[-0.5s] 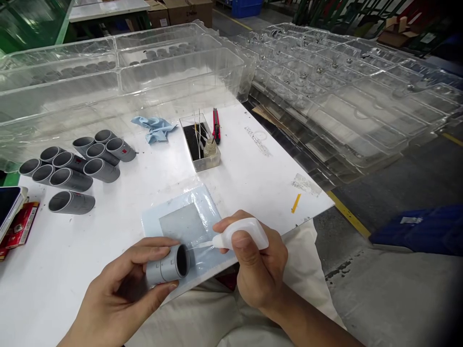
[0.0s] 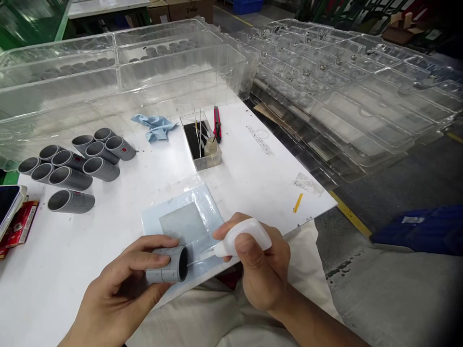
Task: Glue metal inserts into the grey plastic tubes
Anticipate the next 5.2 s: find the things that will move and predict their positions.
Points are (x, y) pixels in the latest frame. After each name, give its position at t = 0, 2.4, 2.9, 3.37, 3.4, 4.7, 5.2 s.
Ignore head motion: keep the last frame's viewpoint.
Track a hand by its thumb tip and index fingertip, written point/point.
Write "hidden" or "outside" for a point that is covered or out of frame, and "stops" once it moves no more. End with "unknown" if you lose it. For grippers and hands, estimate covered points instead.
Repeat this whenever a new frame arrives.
grey plastic tube: (166, 265) hidden hidden (163, 247) (165, 248) (167, 262) (168, 264)
white glue bottle: (245, 237) (243, 140) stops
round metal insert: hidden hidden hidden (328, 122) (304, 147) (191, 259) (189, 261)
right hand: (237, 236)/(217, 243) (352, 93)/(350, 91) (420, 54)/(437, 41) (311, 141)/(306, 139) (304, 154)/(298, 150) (202, 271)/(191, 252) (199, 268)/(188, 251)

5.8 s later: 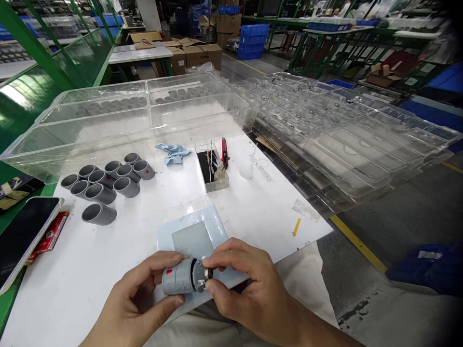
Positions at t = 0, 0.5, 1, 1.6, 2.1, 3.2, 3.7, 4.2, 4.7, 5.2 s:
grey plastic tube: (179, 278) (180, 278) (179, 278) (189, 248) (194, 245) (198, 244) (198, 244) (199, 251) (204, 260) (199, 263)
round metal insert: (202, 275) (201, 275) (198, 274) (189, 250) (191, 247) (192, 246) (191, 245) (193, 251) hidden hidden
thin metal applicator rod: hidden hidden hidden hidden (230, 167) (216, 206) (199, 229) (232, 157) (231, 150) (203, 256)
left hand: (180, 290)/(177, 261) (179, 292)/(177, 262) (179, 291)/(176, 262) (192, 252)/(185, 231) (192, 252)/(190, 231) (194, 254)/(192, 231) (193, 254)/(193, 231) (195, 260)/(193, 239) (196, 268)/(198, 248) (194, 267)/(199, 251)
right hand: (211, 286)/(202, 268) (210, 285)/(199, 269) (206, 283)/(196, 266) (215, 240)/(205, 237) (239, 157)/(245, 158) (233, 198)/(219, 194) (200, 233)/(187, 230) (251, 153)/(245, 155) (247, 147)/(240, 148) (205, 256)/(194, 255)

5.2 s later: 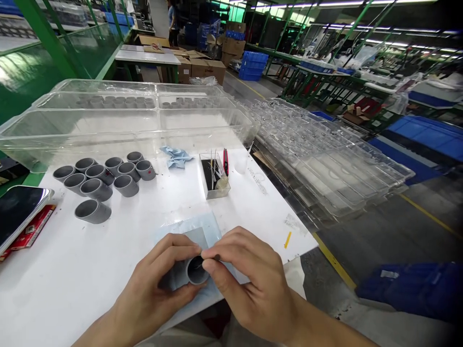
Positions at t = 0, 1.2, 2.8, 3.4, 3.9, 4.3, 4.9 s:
grey plastic tube: (192, 271) (196, 261) hidden hidden hidden hidden hidden
grey plastic tube: (93, 211) (93, 211) (93, 211) (91, 202) (178, 241) (184, 246) (190, 262)
white glue bottle: (242, 164) hidden hidden hidden hidden (244, 163) (288, 255)
thin metal applicator rod: (208, 261) (243, 166) hidden hidden hidden hidden hidden
left hand: (193, 273)/(202, 256) (196, 269)/(202, 244) unknown
right hand: (212, 261)/(203, 259) (248, 158)/(244, 164) (247, 215)/(244, 212) unknown

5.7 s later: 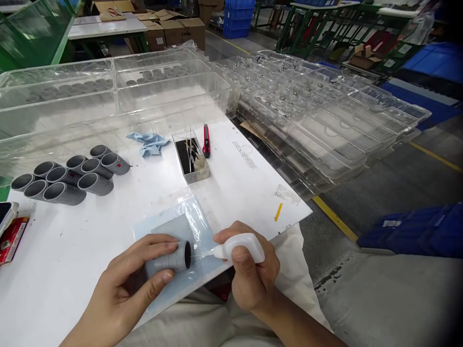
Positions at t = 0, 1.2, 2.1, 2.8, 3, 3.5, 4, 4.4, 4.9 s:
grey plastic tube: (174, 256) (173, 258) (168, 253) (164, 253) (164, 255) (164, 255) (164, 255) (165, 253) (168, 251)
white glue bottle: (240, 248) (239, 237) (255, 232) (233, 238) (232, 238) (233, 237) (234, 239) (244, 234) (242, 231)
left hand: (166, 267)/(176, 250) (167, 266)/(175, 248) (167, 262)/(168, 234) (164, 260)/(161, 248) (164, 260)/(163, 248) (164, 260)/(162, 247) (163, 261)/(162, 247) (167, 260)/(167, 237) (168, 261)/(167, 245)
right hand: (233, 248)/(217, 244) (235, 233)/(217, 233) (259, 226)/(229, 229) (224, 239)/(209, 231) (222, 237)/(208, 231) (224, 235)/(209, 233) (227, 237)/(211, 239) (245, 229)/(219, 232) (243, 228)/(221, 225)

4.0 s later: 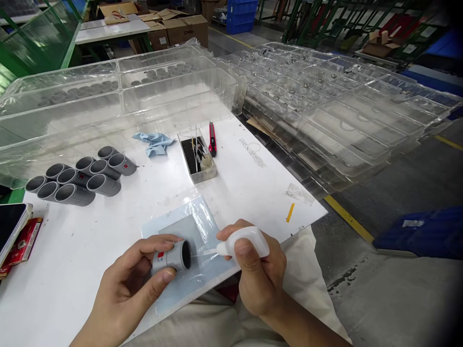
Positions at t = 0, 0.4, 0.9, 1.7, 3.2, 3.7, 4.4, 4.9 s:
white glue bottle: (245, 242) (256, 237) (254, 234) (247, 234) (245, 234) (288, 199) (233, 148) (233, 148)
left hand: (172, 263)/(170, 249) (176, 263)/(174, 239) (176, 264)/(176, 247) (176, 265)/(173, 253) (175, 266)/(168, 289) (175, 264)/(162, 285) unknown
right hand: (238, 240)/(220, 242) (257, 232)/(228, 234) (255, 231)/(230, 228) (243, 230)/(224, 230) (241, 227)/(221, 231) (270, 189)/(261, 179) (249, 147)/(253, 127) (458, 12)/(462, 8)

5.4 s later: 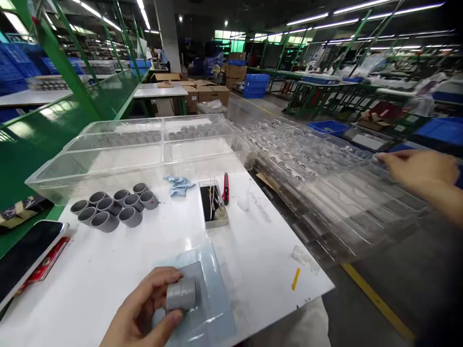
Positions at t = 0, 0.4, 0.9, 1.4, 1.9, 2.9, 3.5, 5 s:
grey plastic tube: hidden (183, 296) (184, 296) (183, 303) (184, 305) (185, 307) (183, 300) (178, 287)
round metal insert: hidden (263, 268) (260, 271) (232, 289) (207, 305) (205, 308) (202, 294) (178, 289)

